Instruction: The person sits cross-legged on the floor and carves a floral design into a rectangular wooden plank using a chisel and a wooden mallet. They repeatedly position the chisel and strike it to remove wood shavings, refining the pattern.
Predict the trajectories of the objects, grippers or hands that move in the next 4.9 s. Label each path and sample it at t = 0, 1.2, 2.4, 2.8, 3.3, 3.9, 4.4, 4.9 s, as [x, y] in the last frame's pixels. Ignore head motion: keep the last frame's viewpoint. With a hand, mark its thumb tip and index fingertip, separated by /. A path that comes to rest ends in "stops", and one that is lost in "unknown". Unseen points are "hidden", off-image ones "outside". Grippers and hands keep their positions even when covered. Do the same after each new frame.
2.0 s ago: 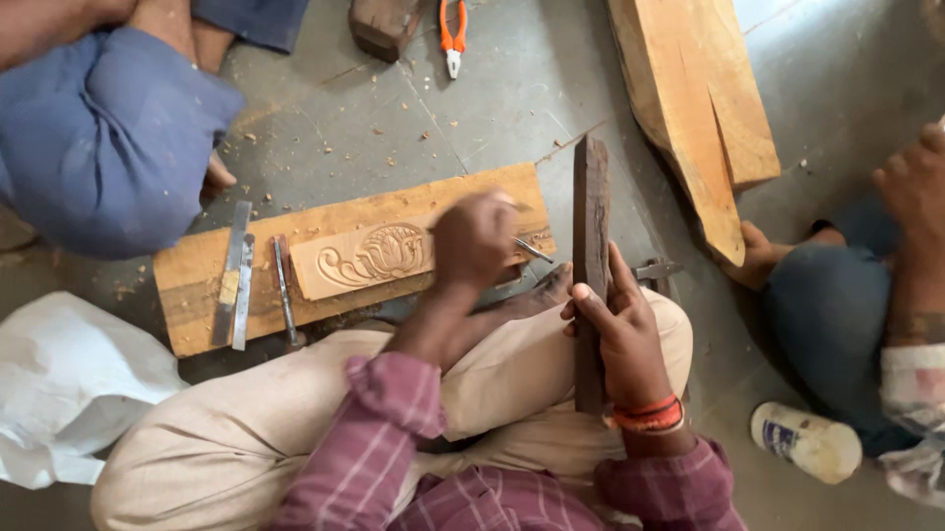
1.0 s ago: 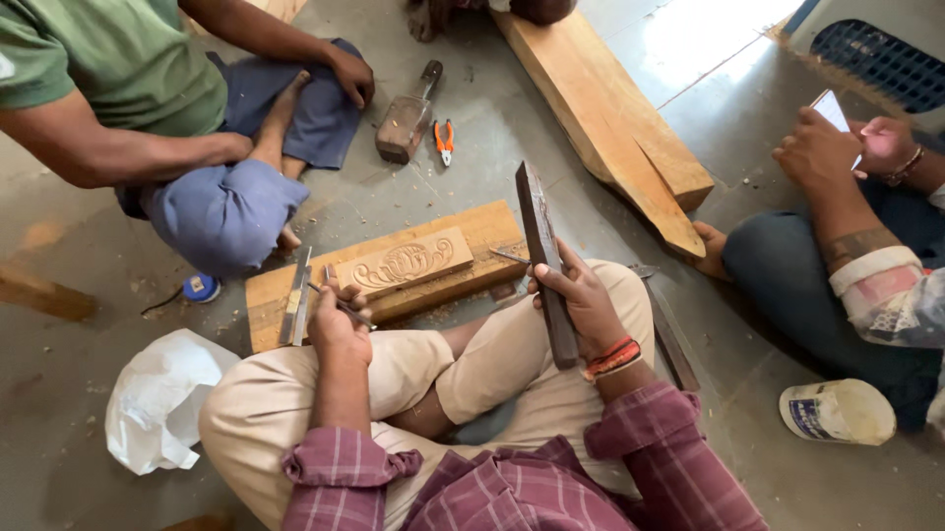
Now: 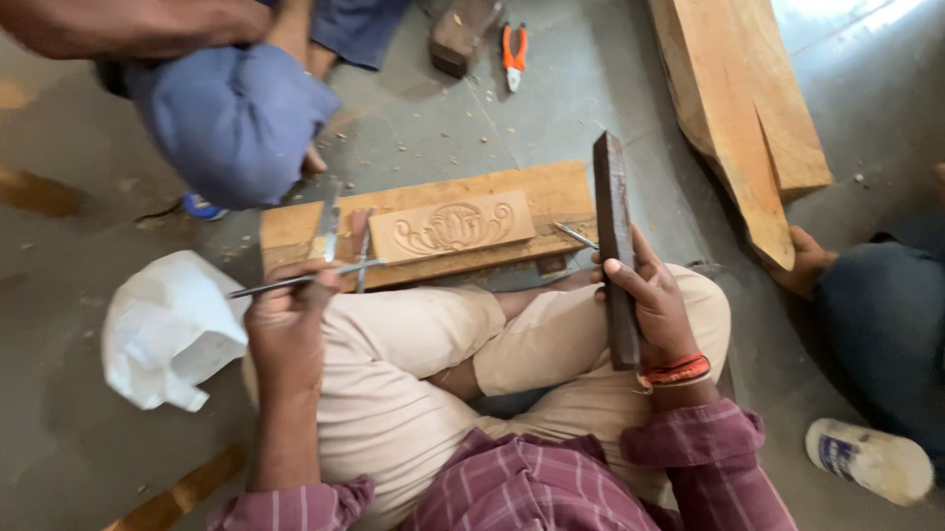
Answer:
dark flat wooden mallet stick: [616, 248] [485, 319] [520, 327] [538, 315] [546, 317] [544, 285] [549, 285] [572, 229]
thin dark steel chisel: [304, 279] [473, 267] [478, 265] [481, 261] [484, 258] [484, 254] [487, 254] [366, 198]
left hand: [334, 274]/[325, 265] [464, 276]/[488, 262] [473, 272]/[488, 261] [474, 272]/[491, 257] [479, 269]/[494, 253] [480, 267]/[496, 248] [481, 263]/[497, 242] [377, 187]/[378, 188]
right hand: [609, 264]/[616, 217] [533, 318]/[507, 278] [555, 301]/[555, 290] [563, 289]/[566, 281] [574, 273]/[577, 267] [572, 272]/[573, 262] [570, 270]/[574, 261] [607, 217]/[612, 208]

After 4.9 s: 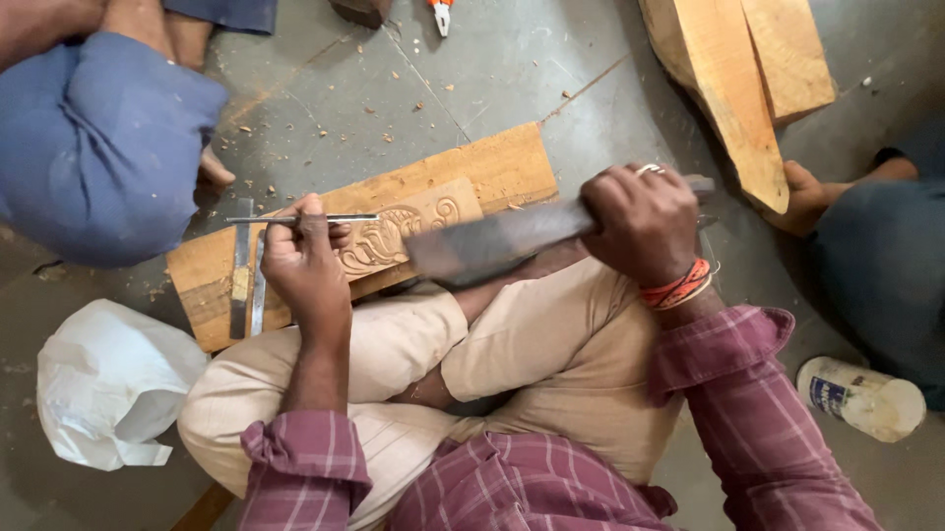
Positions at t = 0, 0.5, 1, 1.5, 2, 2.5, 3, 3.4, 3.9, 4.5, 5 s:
dark flat wooden mallet stick: [549, 226] [608, 152] [621, 188] [636, 188] [635, 196] [622, 180] [481, 358] [464, 354] [466, 317] [476, 358] [471, 313]
thin dark steel chisel: [301, 220] [298, 224] [259, 223] [241, 252] [258, 250] [245, 264] [232, 279] stops
slim steel chisel with flat tip: [294, 274] [294, 274] [294, 274] [294, 274] [294, 274] [211, 255] [431, 268] [431, 266] [435, 265] [436, 262] [442, 260]
left hand: [311, 204]/[316, 201] [268, 210]/[306, 213] [282, 251]/[268, 240] [238, 282]/[234, 265] [294, 276]/[293, 276] [263, 251]/[254, 246] [417, 271]/[444, 241] [422, 267]/[446, 240] [424, 264]/[447, 239] stops
right hand: [589, 205]/[594, 197] [628, 181]/[640, 146] [627, 219]/[646, 182] [639, 217]/[655, 182] [636, 227]/[651, 185] [630, 209]/[650, 170] [515, 325]/[504, 302] [509, 318]/[488, 294] [509, 299]/[470, 274] [510, 310]/[493, 290] [501, 302]/[497, 267]

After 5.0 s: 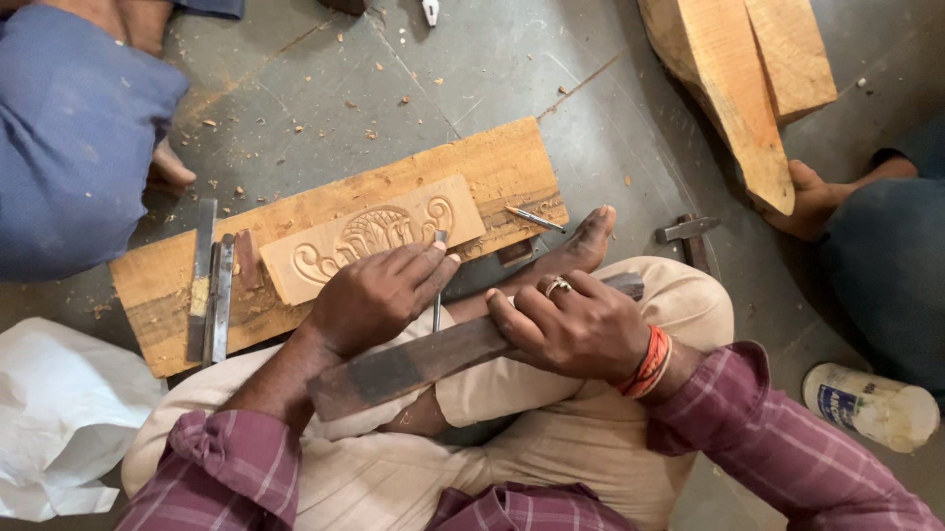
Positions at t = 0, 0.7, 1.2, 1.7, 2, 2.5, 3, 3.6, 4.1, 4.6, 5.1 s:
dark flat wooden mallet stick: [472, 344] [477, 389] [474, 340] [479, 326] [484, 338] [487, 301] [489, 359] [479, 319] [492, 283] [603, 142] [674, 110]
slim steel chisel with flat tip: [439, 283] [441, 282] [444, 272] [454, 270] [459, 278] [410, 256] [460, 258] [466, 254] [487, 279] [508, 304] [525, 294]
left hand: [427, 288]/[446, 259] [430, 285]/[447, 253] [432, 268]/[449, 239] [441, 269]/[452, 238] [441, 269]/[450, 239] [414, 229]/[420, 212] [438, 256]/[453, 224] [450, 248]/[457, 219] [438, 229]/[432, 206] [500, 285]/[508, 260] [523, 296]/[519, 287]
right hand: [504, 331]/[500, 295] [511, 330]/[506, 310] [498, 332]/[511, 296] [514, 324]/[519, 290] [505, 331]/[518, 292] [510, 316]/[533, 279] [518, 327]/[527, 303] [518, 311]/[519, 278] [517, 301]/[542, 255] [574, 222]/[602, 202] [637, 168]/[627, 164]

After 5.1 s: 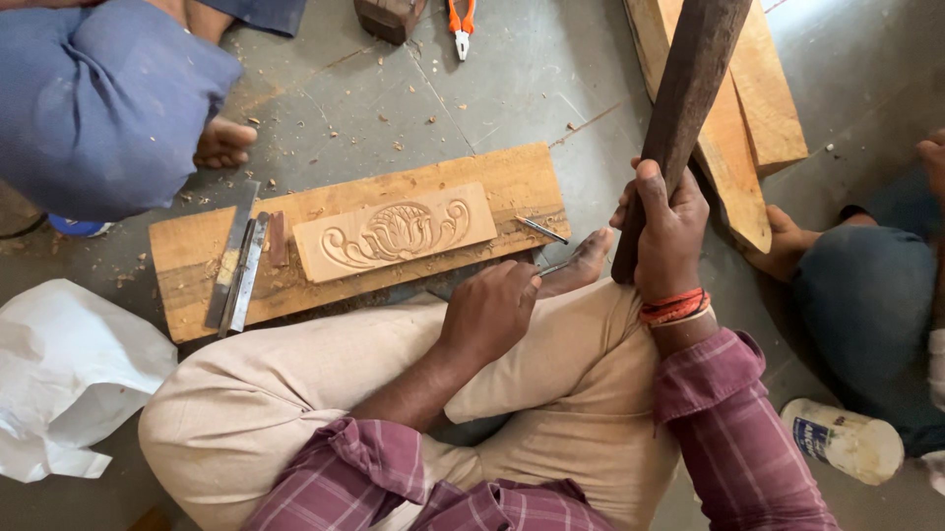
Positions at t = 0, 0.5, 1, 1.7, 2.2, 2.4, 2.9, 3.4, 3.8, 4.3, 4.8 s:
dark flat wooden mallet stick: [679, 118] [678, 127] [673, 135] [648, 149] [619, 155] [612, 150] [518, 150] [552, 142] [551, 142] [563, 142] [569, 151]
slim steel chisel with flat tip: [543, 271] [411, 244] [259, 212] [395, 172] [437, 175] [437, 173] [448, 177] [450, 166] [452, 173] [457, 175] [458, 179]
left hand: [536, 284]/[532, 278] [448, 218]/[446, 228] [260, 196]/[276, 192] [406, 183]/[402, 169] [444, 188]/[436, 169] [444, 188]/[437, 169] [451, 185]/[445, 168] [453, 186]/[448, 173] [453, 187]/[449, 175] [443, 189]/[447, 176] [460, 191]/[451, 181]
right hand: [648, 163]/[636, 166] [645, 165]/[638, 166] [631, 180]/[649, 166] [632, 194]/[620, 159] [602, 198]/[603, 159] [597, 208]/[603, 152] [558, 208]/[560, 120] [547, 191]/[547, 117] [561, 190]/[558, 118] stops

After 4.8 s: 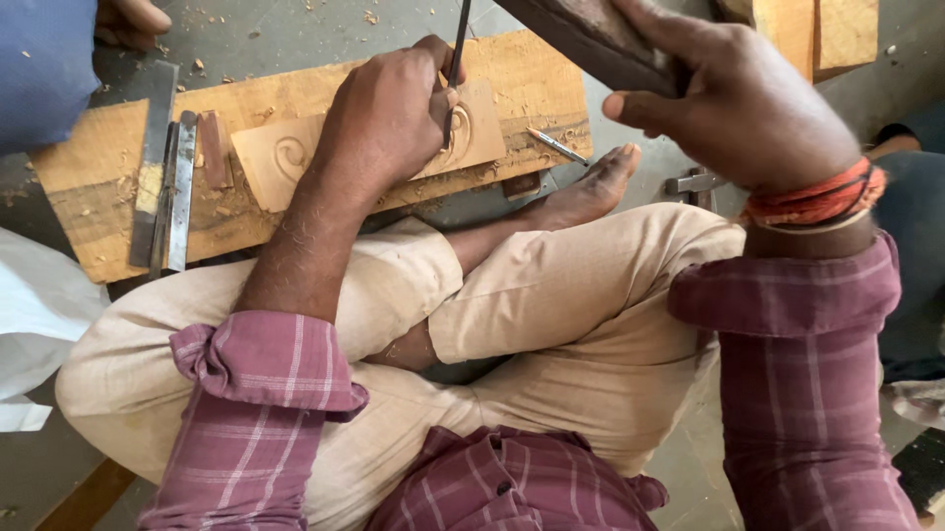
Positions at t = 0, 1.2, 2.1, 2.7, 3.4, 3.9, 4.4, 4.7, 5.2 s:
dark flat wooden mallet stick: [620, 44] [655, 49] [671, 49] [653, 51] [673, 59] [485, 159] [373, 325] [365, 375] [383, 381]
slim steel chisel with flat tip: [455, 71] [445, 68] [453, 78] [450, 82] [347, 77] [364, 189] [407, 206] [405, 223] [410, 216]
left hand: [456, 90]/[444, 73] [444, 90]/[434, 67] [454, 89]/[446, 63] [450, 91]/[440, 69] [380, 78]/[382, 79] [388, 177]/[370, 191] [437, 186]/[443, 180] [402, 228]/[437, 207] [406, 223]/[438, 209]
right hand: [603, 101]/outside [597, 71]/[640, 56] [603, 52]/[621, 41] [593, 60]/[610, 57] [618, 53]/[632, 54] [494, 253]/[544, 149] [449, 367]/[412, 337] [450, 368]/[441, 313] [467, 330]/[445, 295]

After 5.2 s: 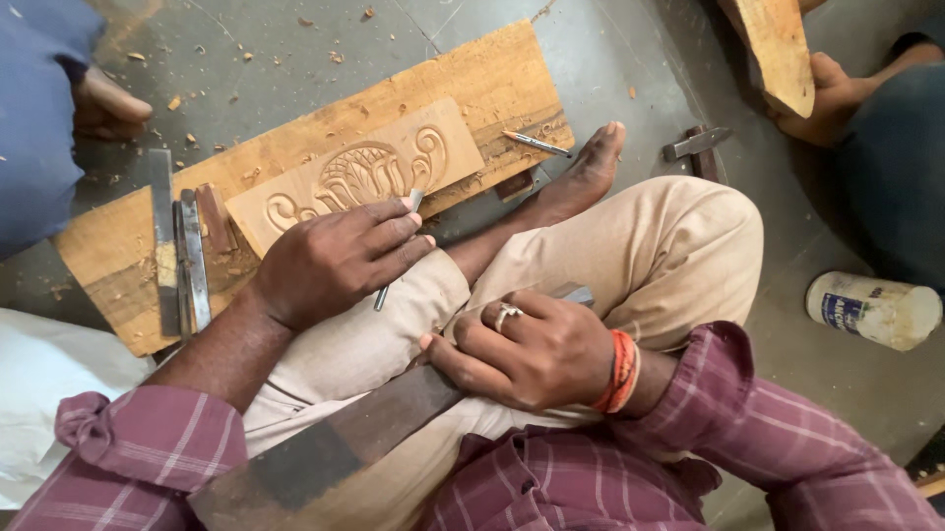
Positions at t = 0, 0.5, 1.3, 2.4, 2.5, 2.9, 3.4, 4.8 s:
dark flat wooden mallet stick: [387, 417] [432, 332] [471, 318] [485, 333] [484, 334] [470, 312] [478, 306] [447, 325]
left hand: [395, 257]/[423, 239] [397, 253]/[426, 236] [405, 246]/[429, 231] [403, 242]/[422, 228] [403, 246]/[421, 229] [402, 246]/[419, 231] [401, 237]/[422, 222] [392, 250]/[417, 237]
right hand: [462, 354]/[432, 328] [487, 364]/[456, 298] [523, 329]/[490, 280] [538, 315]/[499, 280] [536, 320]/[499, 283] [515, 313]/[484, 264] [522, 294]/[483, 262] [495, 295]/[463, 268]

